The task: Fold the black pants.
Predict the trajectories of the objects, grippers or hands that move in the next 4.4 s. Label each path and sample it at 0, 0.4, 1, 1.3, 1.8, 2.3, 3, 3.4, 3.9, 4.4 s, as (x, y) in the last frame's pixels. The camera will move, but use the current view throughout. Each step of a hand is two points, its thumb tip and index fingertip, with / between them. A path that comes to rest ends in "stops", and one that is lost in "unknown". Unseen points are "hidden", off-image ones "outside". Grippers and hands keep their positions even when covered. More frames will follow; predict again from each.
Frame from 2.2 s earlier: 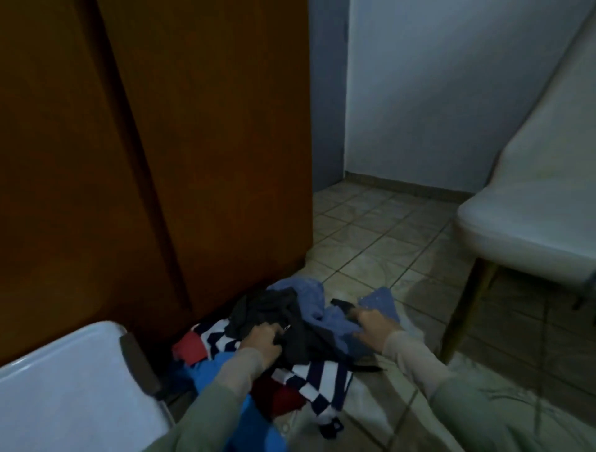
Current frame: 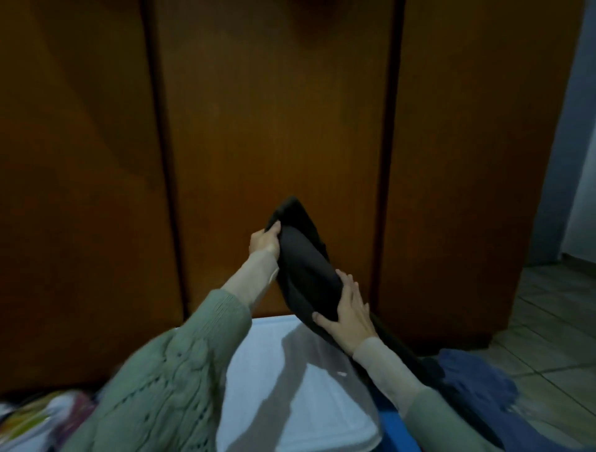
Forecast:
black pants: (312, 280) (263, 301) (236, 373) (239, 384) (250, 391) (247, 387) (243, 369) (246, 367) (235, 362) (234, 362)
right hand: (312, 309)/(334, 270) (273, 324)/(271, 312) (262, 392)/(258, 366) (256, 405)/(237, 411) (306, 377)/(319, 346) (339, 344)/(338, 338) (309, 335)/(318, 318) (321, 340)/(343, 326) (327, 342)/(339, 316) (326, 347)/(339, 321)

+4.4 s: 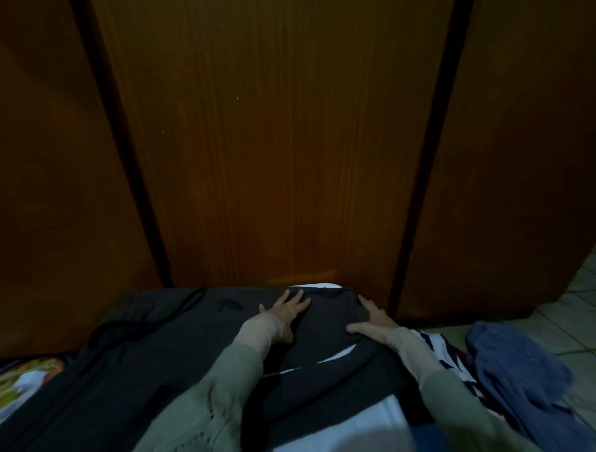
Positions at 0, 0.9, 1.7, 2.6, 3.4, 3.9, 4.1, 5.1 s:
black pants: (228, 343) (223, 360) (249, 378) (261, 371) (256, 360) (248, 352) (247, 354) (224, 396)
left hand: (286, 336)/(308, 296) (285, 392)/(281, 396) (283, 373)/(288, 341) (342, 336)/(346, 308) (341, 321)/(337, 313) (340, 348)/(321, 293) (340, 347)/(316, 292) (195, 417)/(194, 347)
right hand: (343, 328)/(358, 294) (367, 377)/(367, 370) (399, 365)/(396, 353) (418, 334)/(407, 328) (377, 318)/(364, 310) (331, 316)/(348, 286) (336, 309)/(349, 286) (255, 395)/(259, 349)

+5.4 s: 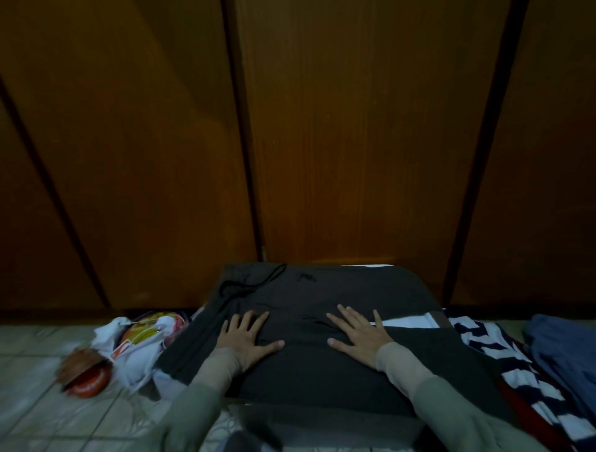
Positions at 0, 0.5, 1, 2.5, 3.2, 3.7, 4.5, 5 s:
black pants: (303, 334) (298, 336) (310, 338) (321, 288) (329, 299) (330, 302) (305, 306) (322, 315)
left hand: (293, 338)/(268, 308) (271, 335)/(261, 307) (288, 425)/(293, 341) (247, 249)/(245, 248) (275, 267)/(267, 259) (286, 271)/(276, 272) (348, 278)/(344, 266) (325, 288)/(322, 283)
right hand: (327, 338)/(326, 310) (322, 334)/(323, 306) (336, 423)/(315, 352) (394, 264)/(395, 260) (382, 272)/(397, 267) (385, 274)/(396, 265) (389, 276)/(395, 262) (408, 283)/(396, 274)

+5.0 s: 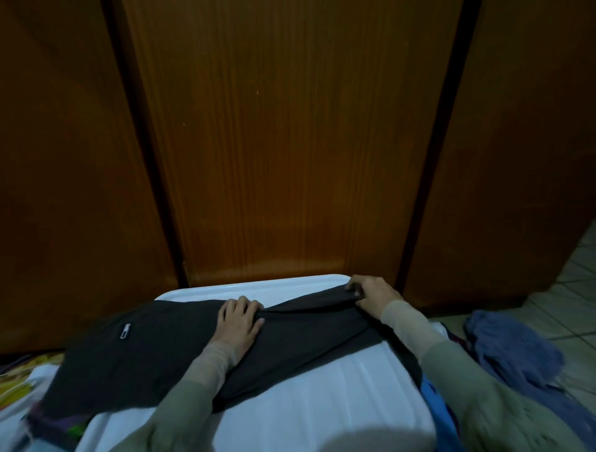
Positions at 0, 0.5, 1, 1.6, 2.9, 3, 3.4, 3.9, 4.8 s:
black pants: (261, 347) (264, 338) (270, 336) (269, 333) (245, 341) (246, 342) (263, 343) (256, 341) (249, 335)
left hand: (264, 311)/(261, 303) (321, 306)/(327, 293) (343, 282)/(335, 288) (335, 272)/(324, 280) (219, 340)/(217, 311) (221, 341)/(219, 313) (231, 345)/(233, 317) (346, 338)/(350, 315) (369, 279)/(366, 272)
right hand: (359, 298)/(346, 288) (403, 300)/(394, 301) (406, 292)/(411, 292) (410, 279)/(414, 279) (268, 334)/(267, 306) (272, 333)/(272, 304) (303, 328)/(307, 299) (375, 319)/(372, 296) (389, 325)/(380, 319)

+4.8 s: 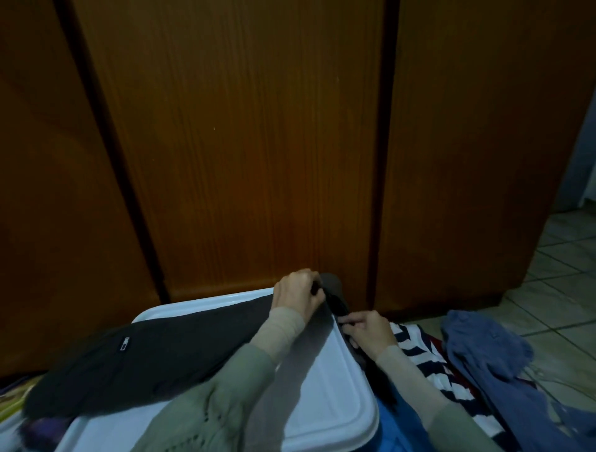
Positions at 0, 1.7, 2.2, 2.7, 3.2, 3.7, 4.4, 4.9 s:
black pants: (214, 340) (194, 354) (204, 353) (255, 346) (238, 349) (232, 350) (238, 349) (239, 353)
right hand: (344, 324)/(337, 320) (273, 355)/(262, 329) (325, 319)/(306, 315) (372, 318)/(357, 311) (339, 335)/(311, 333) (323, 348)/(295, 338) (304, 336)/(302, 306) (304, 334)/(315, 336)

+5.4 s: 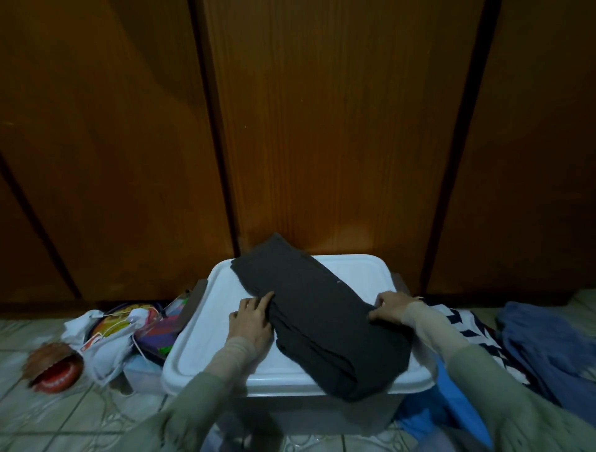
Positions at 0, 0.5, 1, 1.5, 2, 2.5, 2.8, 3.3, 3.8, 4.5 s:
black pants: (319, 317) (338, 328) (336, 331) (329, 313) (328, 313) (328, 311) (325, 309) (322, 292) (327, 301) (324, 301)
left hand: (274, 312)/(271, 286) (286, 326)/(293, 296) (300, 383)/(310, 342) (283, 318)/(279, 340) (287, 321)/(276, 319) (289, 323)/(312, 310) (282, 324)/(305, 316) (290, 309)/(292, 308) (281, 286)/(286, 304) (319, 286)/(316, 264)
right hand: (367, 319)/(376, 310) (392, 322)/(371, 310) (387, 342)/(364, 335) (365, 313)/(371, 330) (364, 321)/(372, 291) (375, 334)/(346, 305) (375, 329)/(347, 301) (363, 315)/(360, 309) (368, 292)/(372, 295) (325, 292)/(328, 266)

